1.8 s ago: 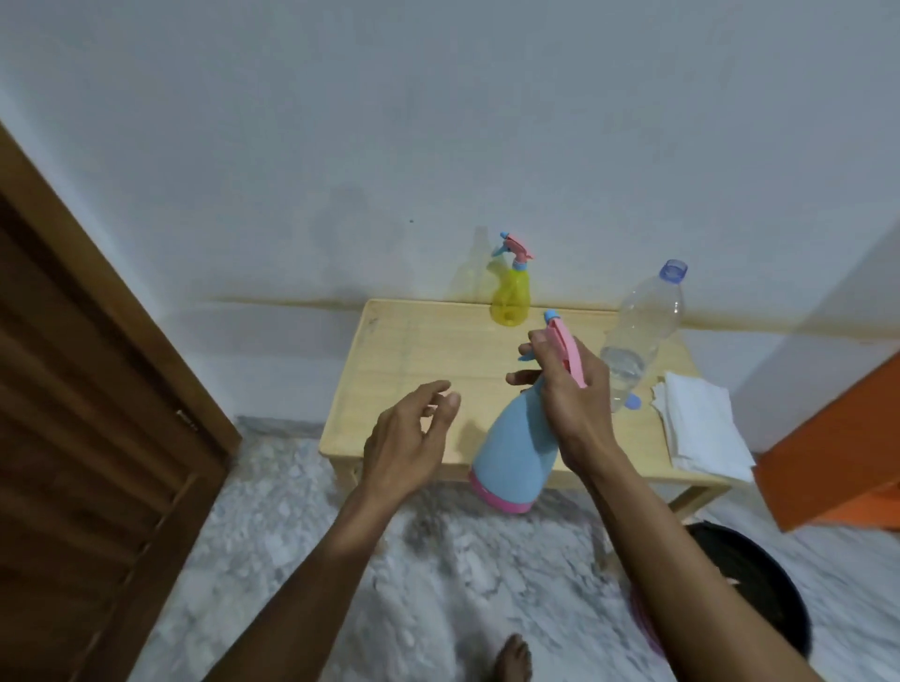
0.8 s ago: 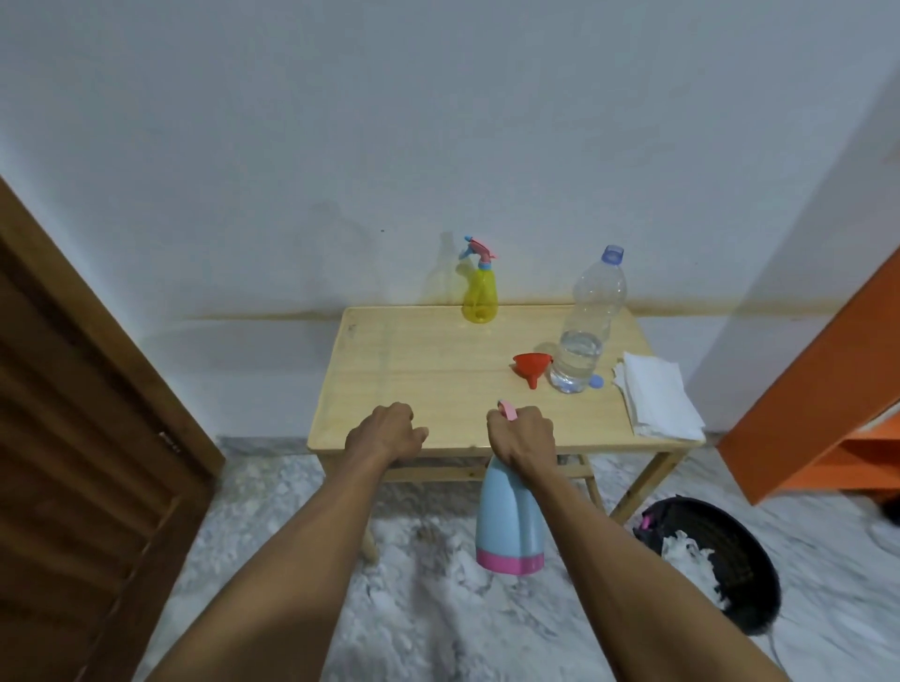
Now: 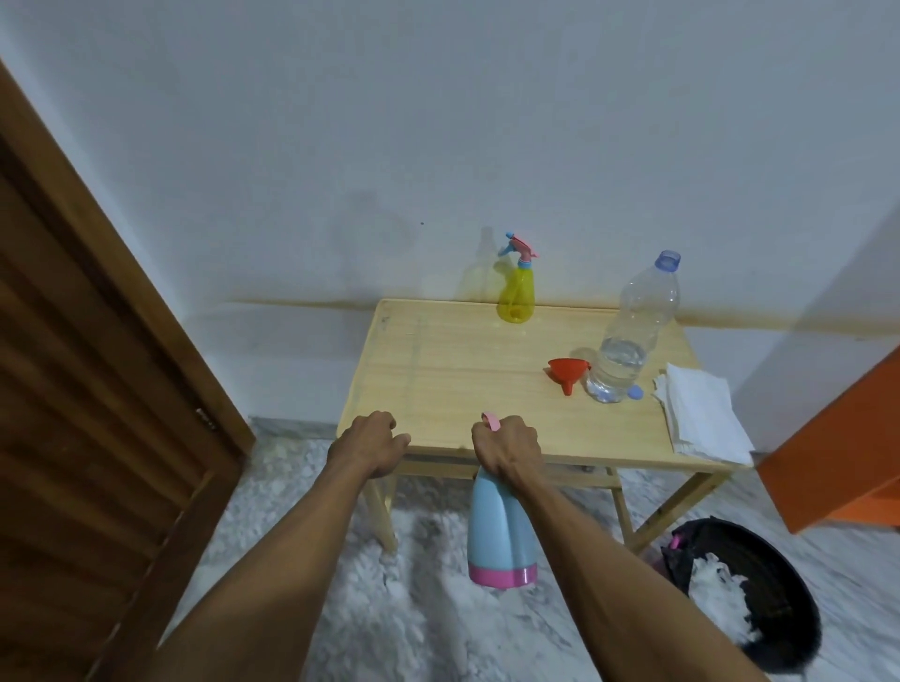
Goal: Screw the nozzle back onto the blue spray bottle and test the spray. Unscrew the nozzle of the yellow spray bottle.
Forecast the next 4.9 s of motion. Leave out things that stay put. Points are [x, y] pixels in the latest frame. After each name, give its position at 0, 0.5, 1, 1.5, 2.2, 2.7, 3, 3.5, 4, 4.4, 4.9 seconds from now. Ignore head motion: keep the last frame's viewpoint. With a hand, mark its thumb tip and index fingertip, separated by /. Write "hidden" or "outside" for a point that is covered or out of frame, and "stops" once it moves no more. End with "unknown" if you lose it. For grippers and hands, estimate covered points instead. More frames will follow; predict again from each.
blue spray bottle: [501, 515] [480, 512] [518, 413] [491, 339] [443, 272] [438, 286] stops
pink and blue spray nozzle with tube: [519, 247] [519, 247] [519, 247] [519, 247] [519, 247] [519, 247] [519, 247] [519, 247] [519, 247] [525, 251] [525, 222]
left hand: [406, 431]/[389, 420] [390, 430]/[375, 420] [456, 404]/[453, 374] [496, 368]/[488, 323] [460, 276]/[441, 267] [450, 293]/[437, 277] [450, 294]/[433, 281] [448, 313]/[431, 299] [512, 297]/[491, 281] [524, 297]/[509, 280] [524, 277]/[506, 268]
right hand: [485, 427]/[487, 443] [459, 425]/[457, 444] [514, 331]/[508, 354] [481, 265]/[473, 278] [442, 249]/[448, 243] [439, 269]/[445, 260] [439, 270]/[442, 258] [473, 277]/[479, 267] [519, 254]/[538, 248] [525, 259]/[528, 254] [525, 235]/[527, 236]

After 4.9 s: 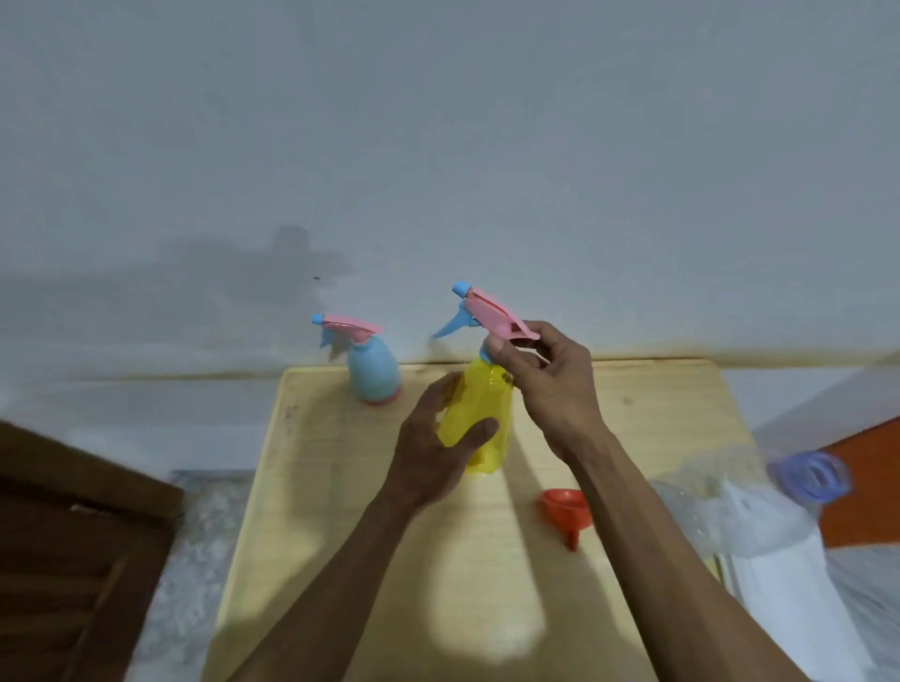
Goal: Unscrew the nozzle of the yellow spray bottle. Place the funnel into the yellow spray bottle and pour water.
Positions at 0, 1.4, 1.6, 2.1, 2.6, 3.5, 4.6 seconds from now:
yellow spray bottle body: [478, 416] [463, 616] [453, 622] [433, 607] [412, 595] [411, 523] [420, 519]
pink and blue spray nozzle with tube: [491, 315] [475, 443] [480, 446] [413, 447] [457, 433] [478, 439] [474, 453]
left hand: [493, 422]/[463, 378] [435, 626]/[436, 540] [425, 622]/[432, 537] [416, 634]/[403, 531] [442, 656]/[391, 556] [435, 558]/[402, 500] [442, 552]/[414, 498]
right hand: [491, 341]/[496, 334] [461, 501]/[467, 457] [435, 504]/[443, 470] [421, 492]/[433, 457] [455, 462]/[469, 487] [484, 455]/[491, 461] [554, 515]/[573, 480]

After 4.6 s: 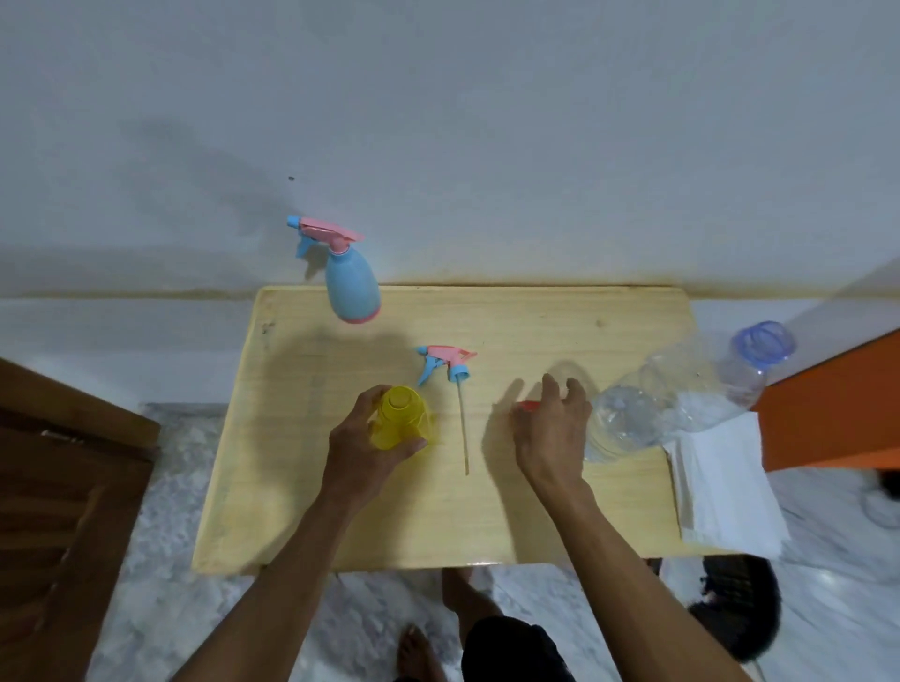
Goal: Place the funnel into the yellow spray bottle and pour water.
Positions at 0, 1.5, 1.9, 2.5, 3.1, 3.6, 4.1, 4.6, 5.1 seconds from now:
red funnel: [527, 411] [400, 381] stops
clear plastic water bottle: [685, 394] [685, 394] [685, 394] [685, 394] [668, 384] [698, 299] [592, 355] [592, 383] [594, 384]
left hand: [422, 446]/[396, 396] [425, 443]/[392, 395] [425, 456]/[369, 385] [444, 416]/[359, 351] [438, 407]/[366, 359] [446, 414]/[371, 363] stops
right hand: [528, 414]/[547, 385] [417, 421]/[424, 396] [446, 426]/[443, 369] [644, 424]/[760, 408] [618, 380]/[735, 351] [640, 288]/[839, 207] [519, 354]/[520, 206] [518, 393]/[474, 298] [528, 398]/[472, 318]

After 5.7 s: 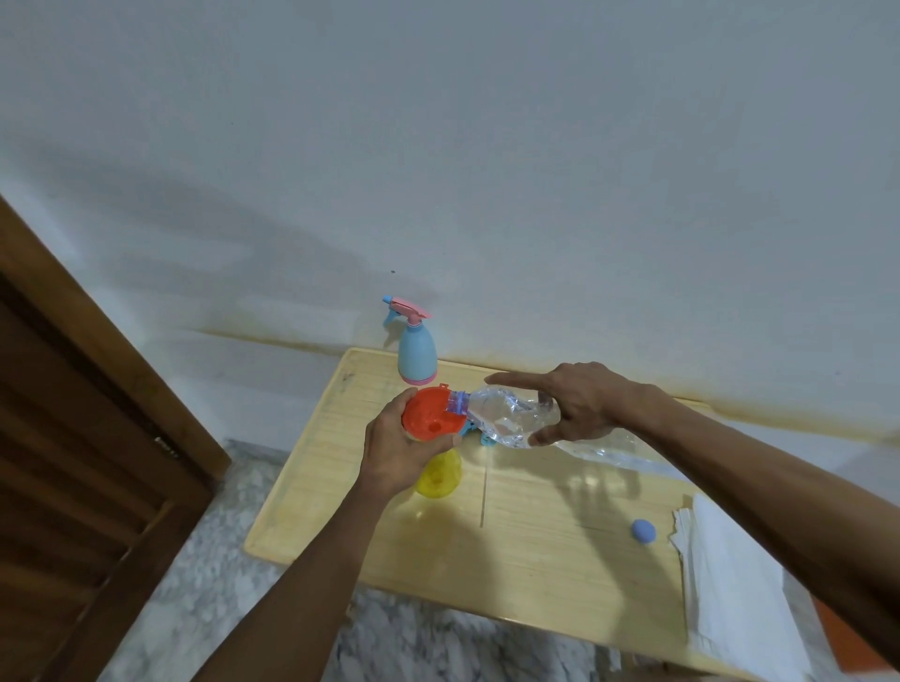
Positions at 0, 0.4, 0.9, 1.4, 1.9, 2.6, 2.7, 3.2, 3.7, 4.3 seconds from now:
red funnel: [433, 415] [432, 414] [432, 413] [433, 414] [433, 414] [429, 414] [429, 414] [430, 422] [423, 410] [531, 448]
clear plastic water bottle: [579, 429] [584, 426] [577, 433] [572, 442] [611, 453] [622, 465] [622, 464] [623, 466] [626, 468] [642, 463]
left hand: [463, 437]/[423, 390] [462, 436]/[418, 388] [462, 436]/[426, 389] [461, 440]/[422, 391] [461, 438]/[421, 389] [455, 439]/[414, 389] [455, 441]/[415, 388] [453, 446]/[410, 399] [447, 433]/[405, 392] [563, 483]/[539, 423]
right hand: [527, 436]/[489, 370] [530, 436]/[491, 370] [527, 438]/[495, 367] [533, 429]/[571, 348] [583, 448]/[664, 399] [588, 467]/[684, 419] [589, 470]/[689, 419] [592, 474]/[690, 425] [593, 476]/[692, 433] [617, 474]/[699, 428]

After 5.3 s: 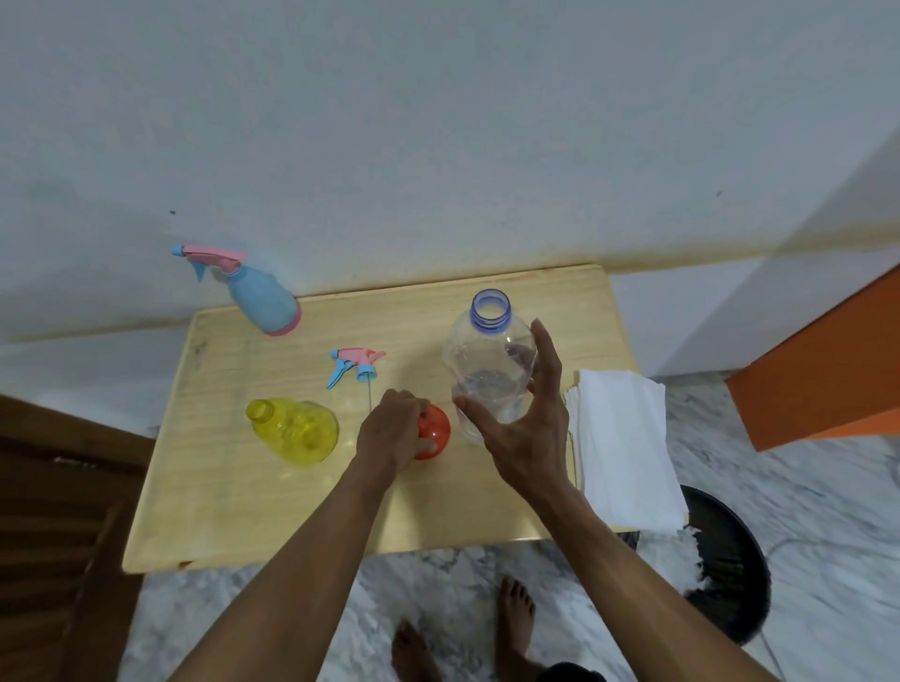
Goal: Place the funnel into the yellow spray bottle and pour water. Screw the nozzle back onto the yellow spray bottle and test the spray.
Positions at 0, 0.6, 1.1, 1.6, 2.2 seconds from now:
yellow spray bottle body: [295, 429] [295, 429] [295, 429] [283, 418] [240, 415]
pink and blue spray nozzle with tube: [356, 361] [356, 361] [349, 361] [360, 361] [286, 165]
red funnel: [429, 432] [410, 435] stops
left hand: [436, 446]/[425, 402] [285, 502]/[266, 496] [296, 452]/[250, 405] [300, 430]/[274, 391] [246, 424]/[232, 387]
right hand: [460, 396]/[543, 321] [369, 466]/[370, 448] [349, 361]/[364, 351] [342, 363]/[375, 347] [242, 193]/[265, 177]

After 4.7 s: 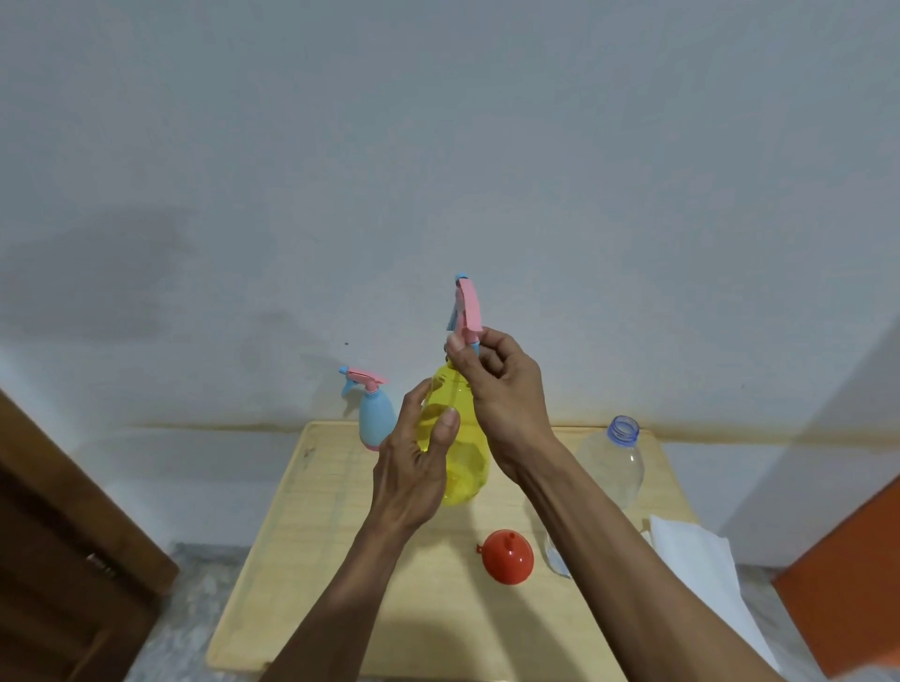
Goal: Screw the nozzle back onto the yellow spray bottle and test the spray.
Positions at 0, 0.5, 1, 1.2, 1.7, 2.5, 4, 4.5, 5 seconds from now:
yellow spray bottle body: [456, 435] [452, 422] [451, 415] [449, 414] [446, 415] [439, 418] outside outside outside
pink and blue spray nozzle with tube: [465, 309] [477, 300] [443, 295] [450, 294] [449, 295] [454, 300] outside outside outside
left hand: [449, 405]/[439, 372] [433, 390]/[435, 360] [430, 382]/[435, 358] [428, 381]/[426, 355] [427, 384]/[426, 363] [418, 391]/[413, 369] outside outside outside
right hand: [451, 339]/[455, 336] [450, 324]/[447, 324] [448, 326]/[447, 322] [447, 324]/[447, 322] [444, 321]/[433, 326] [438, 334]/[438, 330] outside outside outside

